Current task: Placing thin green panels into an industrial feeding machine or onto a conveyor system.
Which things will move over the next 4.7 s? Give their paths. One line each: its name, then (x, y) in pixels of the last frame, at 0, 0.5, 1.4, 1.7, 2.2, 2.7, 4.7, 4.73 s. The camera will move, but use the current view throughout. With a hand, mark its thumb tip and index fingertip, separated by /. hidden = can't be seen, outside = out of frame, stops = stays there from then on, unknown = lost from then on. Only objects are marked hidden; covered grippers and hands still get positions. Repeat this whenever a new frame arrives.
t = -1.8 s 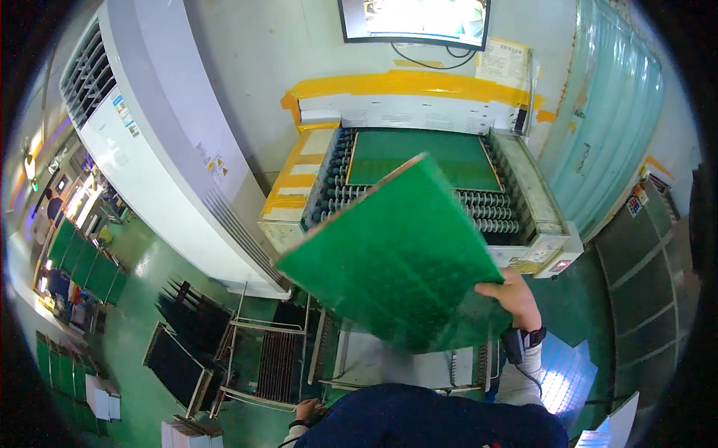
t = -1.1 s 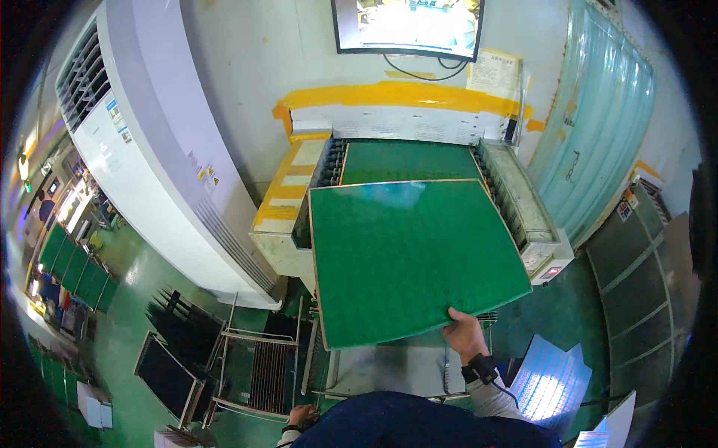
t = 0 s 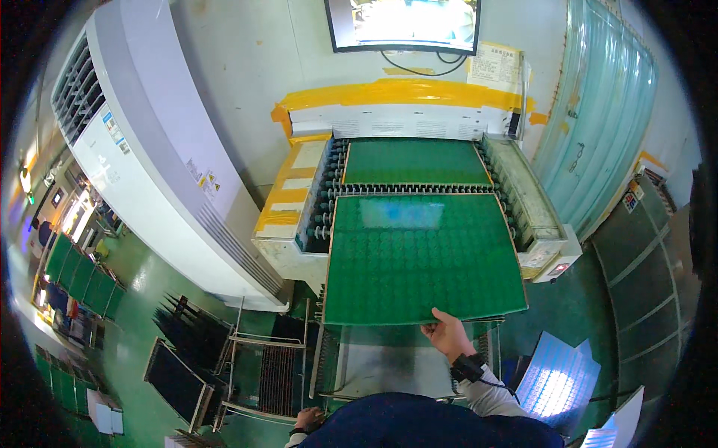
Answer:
thin green circuit panel: (422, 255) (419, 251) (415, 244) (413, 240) (419, 235) (419, 225) (414, 201) (414, 201)
right hand: (437, 311)/(434, 311) (435, 306)/(429, 307) (428, 296)/(425, 299) (431, 292)/(428, 295) (433, 285)/(431, 288) (432, 270)/(430, 273) (401, 336)/(401, 326) (402, 336)/(402, 326)

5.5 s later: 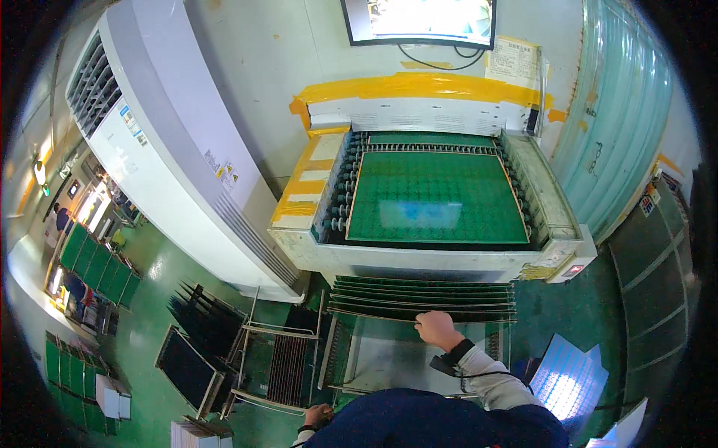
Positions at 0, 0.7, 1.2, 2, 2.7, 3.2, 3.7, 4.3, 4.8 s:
left hand: (325, 404)/(327, 405) (325, 409)/(325, 406) (326, 410)/(324, 407) (321, 409)/(325, 410) (327, 414)/(329, 414) (331, 417)/(335, 418) (334, 421)/(337, 422) (338, 422)/(334, 418) (327, 412)/(326, 408)
right hand: (417, 327)/(424, 325) (413, 326)/(419, 323) (414, 335)/(404, 316) (416, 338)/(406, 317) (413, 345)/(405, 332) (411, 343)/(402, 329) (406, 341)/(399, 329) (412, 334)/(419, 332) (412, 331)/(418, 330)

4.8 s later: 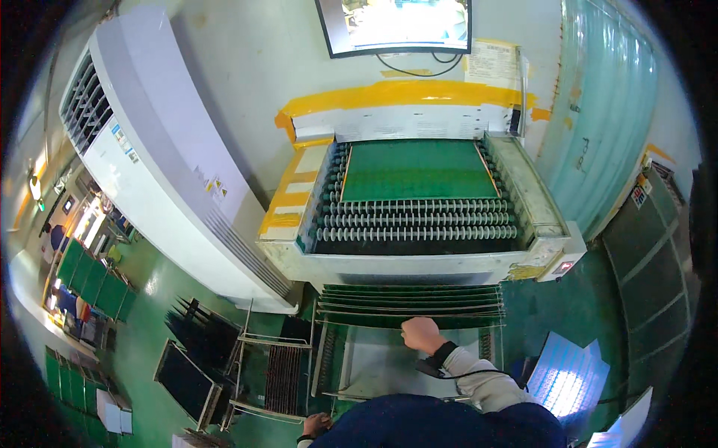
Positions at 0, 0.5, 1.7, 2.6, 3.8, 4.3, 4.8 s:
thin green circuit panel: (407, 325) (407, 325) (413, 325) (410, 250) (421, 229) (419, 227) (413, 221)
left hand: (327, 417)/(326, 414) (322, 425)/(321, 423) (327, 429)/(325, 425) (325, 414)/(325, 408) (276, 383)/(278, 386) (263, 334)/(272, 331) (298, 390)/(302, 411)
right hand: (405, 336)/(411, 335) (405, 335)/(410, 335) (413, 331)/(422, 330) (462, 301)/(459, 288) (437, 272)/(435, 275) (439, 266)/(437, 267) (439, 261)/(436, 263)

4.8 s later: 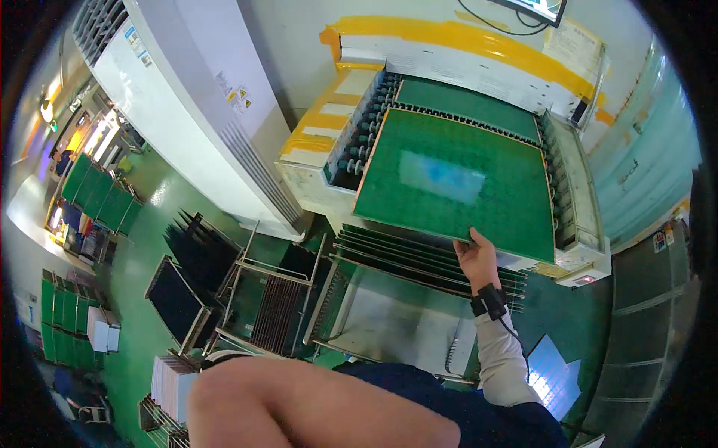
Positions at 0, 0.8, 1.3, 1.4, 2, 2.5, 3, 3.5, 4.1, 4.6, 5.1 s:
thin green circuit panel: (462, 179) (453, 171) (458, 167) (442, 163) stops
left hand: outside (447, 401)/outside (370, 427)/outside (385, 444)/outside outside (291, 248)/(303, 257) (295, 326)/(298, 324) (316, 327)/(316, 327) (323, 318)/(324, 320) stops
right hand: (475, 231)/(471, 232) (470, 229)/(457, 232) (468, 223)/(454, 229) (467, 223)/(452, 228) (468, 231)/(457, 235) (435, 284)/(435, 281) (431, 302)/(428, 293) (426, 304)/(425, 290) (433, 290)/(439, 282) (427, 289)/(435, 279) (423, 293)/(433, 281)

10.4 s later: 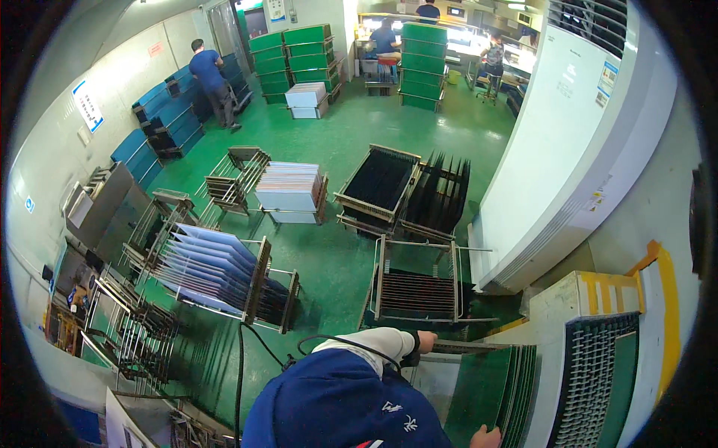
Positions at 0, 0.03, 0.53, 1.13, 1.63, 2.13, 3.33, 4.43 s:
thin green circuit panel: (480, 396) (480, 396) (480, 396) (480, 396) (491, 412) (573, 430) (591, 415) (595, 410)
right hand: (485, 427)/(493, 431) (486, 427)/(493, 431) (486, 427)/(493, 430) (489, 427)/(497, 431) (509, 442)/(519, 444) outside (555, 437)/(552, 434) (535, 443)/(531, 439)

